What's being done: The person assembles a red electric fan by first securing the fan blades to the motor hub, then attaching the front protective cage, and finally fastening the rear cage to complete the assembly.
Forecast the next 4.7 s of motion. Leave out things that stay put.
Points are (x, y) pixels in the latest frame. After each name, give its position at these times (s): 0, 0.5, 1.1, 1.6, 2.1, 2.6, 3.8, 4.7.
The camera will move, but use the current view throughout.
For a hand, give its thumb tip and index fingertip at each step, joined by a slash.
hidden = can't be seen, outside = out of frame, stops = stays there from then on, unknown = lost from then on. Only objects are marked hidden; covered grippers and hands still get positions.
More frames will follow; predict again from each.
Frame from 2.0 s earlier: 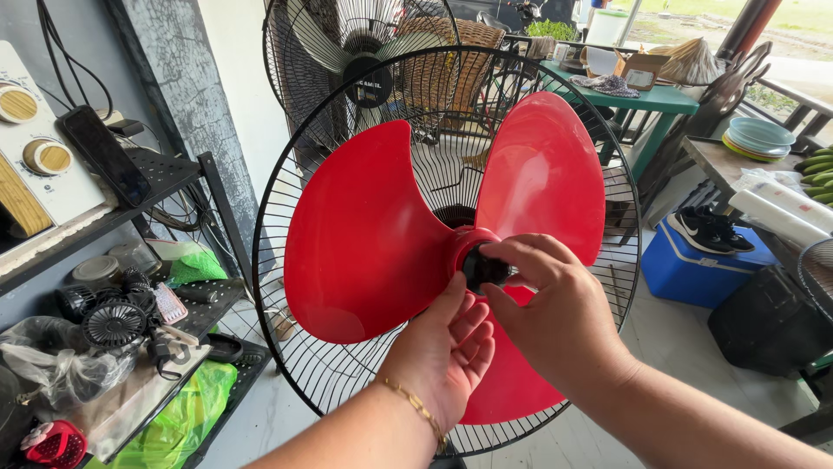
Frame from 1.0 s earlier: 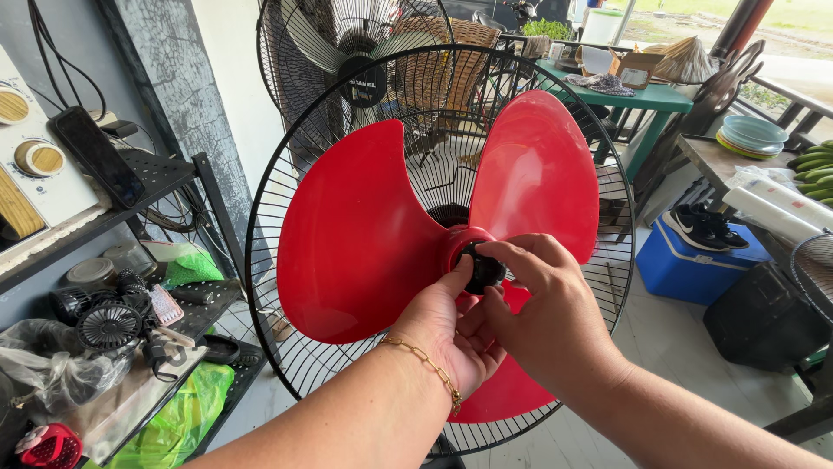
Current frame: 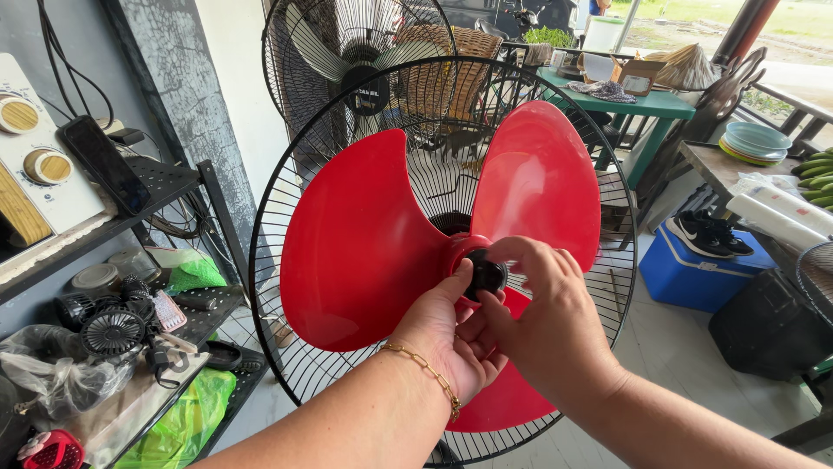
left hand: (466, 263)/(469, 300) (466, 261)/(473, 296) (460, 269)/(471, 294) (463, 267)/(471, 290) (462, 262)/(470, 293) (462, 257)/(479, 294) (458, 260)/(478, 294) (403, 275)/(407, 291)
right hand: (485, 299)/(496, 254) (484, 304)/(502, 260) (486, 301)/(494, 260) (486, 304)/(483, 262) (478, 307)/(476, 262) (480, 289)/(503, 258) (482, 304)/(480, 265) (473, 291)/(505, 263)

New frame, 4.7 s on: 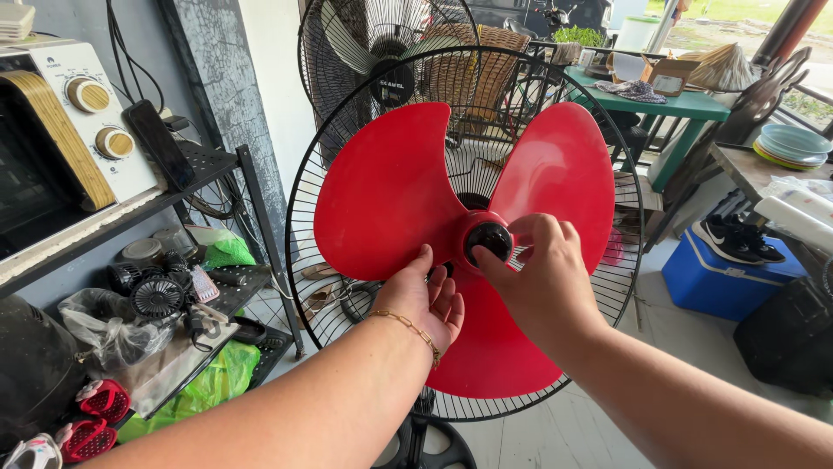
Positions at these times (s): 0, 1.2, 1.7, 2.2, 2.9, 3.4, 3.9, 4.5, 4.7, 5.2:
right hand: (487, 262)/(519, 238) (492, 268)/(501, 227) (483, 259)/(508, 232) (486, 263)/(499, 227) (486, 262)/(500, 224) (486, 266)/(506, 232) (481, 265)/(513, 230) (481, 267)/(512, 233) (487, 270)/(499, 225) (478, 262)/(510, 243)

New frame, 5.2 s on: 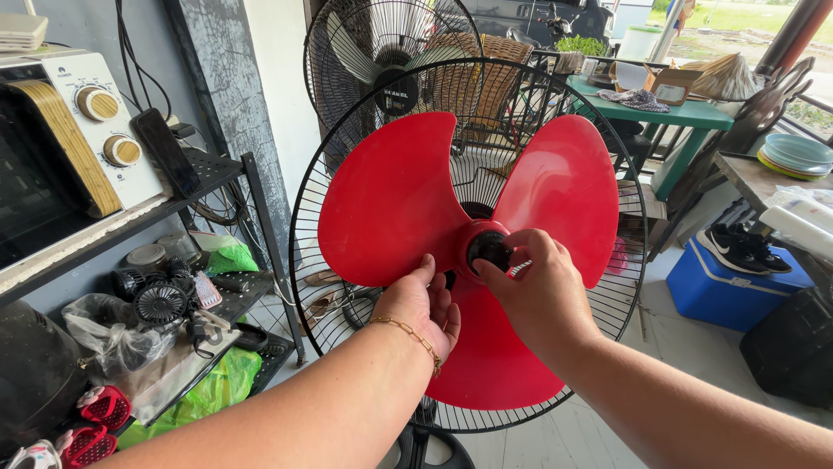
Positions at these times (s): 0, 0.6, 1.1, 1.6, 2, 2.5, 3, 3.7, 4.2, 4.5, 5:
right hand: (479, 270)/(511, 251) (485, 275)/(503, 237) (485, 275)/(494, 235) (488, 277)/(485, 241) (486, 270)/(494, 243) (482, 269)/(505, 239) (484, 271)/(506, 242) (486, 266)/(498, 243) (490, 269)/(513, 248) (493, 269)/(517, 245) (485, 272)/(512, 251)

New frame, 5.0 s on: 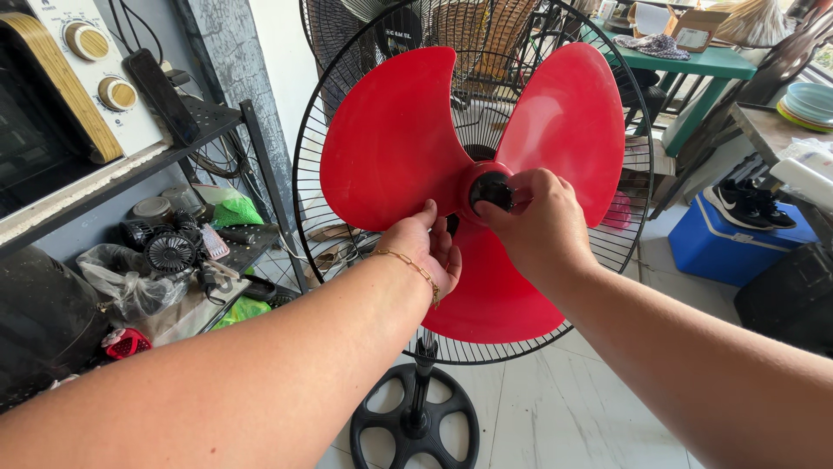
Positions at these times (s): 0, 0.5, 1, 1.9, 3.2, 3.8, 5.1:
right hand: (487, 214)/(515, 193) (491, 217)/(490, 186) (495, 218)/(492, 171) (486, 213)/(507, 169) (482, 209)/(512, 191) (498, 218)/(499, 175) (475, 206)/(522, 184)

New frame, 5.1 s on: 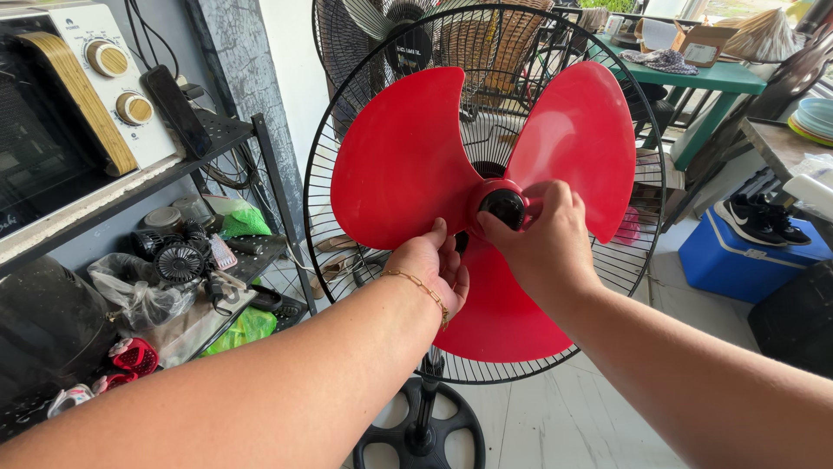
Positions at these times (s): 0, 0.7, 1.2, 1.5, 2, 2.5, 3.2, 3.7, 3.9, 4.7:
right hand: (485, 224)/(533, 202) (493, 225)/(534, 212) (496, 216)/(524, 253) (485, 213)/(523, 237) (489, 231)/(535, 229) (480, 204)/(524, 233) (481, 219)/(532, 228) (480, 220)/(530, 222) (482, 209)/(529, 229) (486, 216)/(541, 232)

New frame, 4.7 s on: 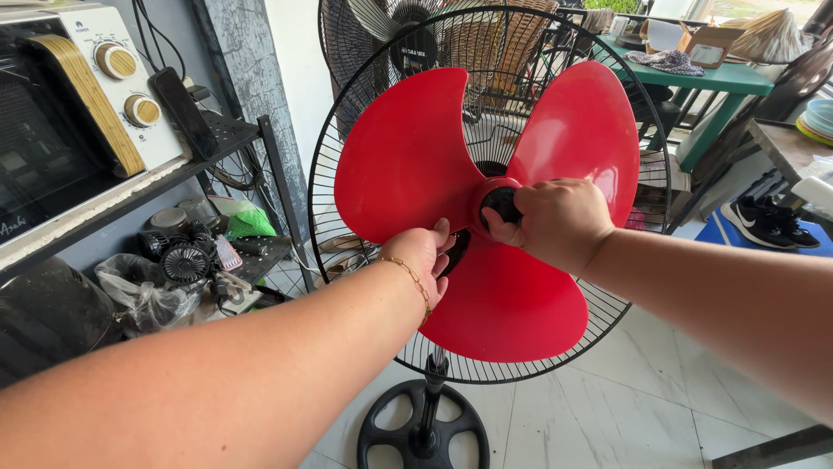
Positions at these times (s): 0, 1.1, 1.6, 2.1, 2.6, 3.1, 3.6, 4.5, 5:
black fan blade locking knob: (501, 207) (497, 211) (498, 216) (518, 236) (518, 236) (518, 236) (518, 236) hidden hidden
red three-blade fan propeller: (496, 203) (493, 207) (493, 211) (514, 230) (514, 230) (514, 230) (514, 230) hidden hidden
left hand: (445, 219)/(443, 226) (446, 219)/(446, 226) (446, 236)/(453, 245) (503, 276)/(521, 280) (517, 346)/(537, 344) (521, 290)/(544, 292) (728, 302)/(750, 317) outside outside
right hand: (488, 219)/(544, 234) (490, 230)/(542, 234) (506, 233)/(539, 252) (634, 270)/(602, 289) (672, 301)/(635, 319) (672, 277)/(633, 291) outside outside outside

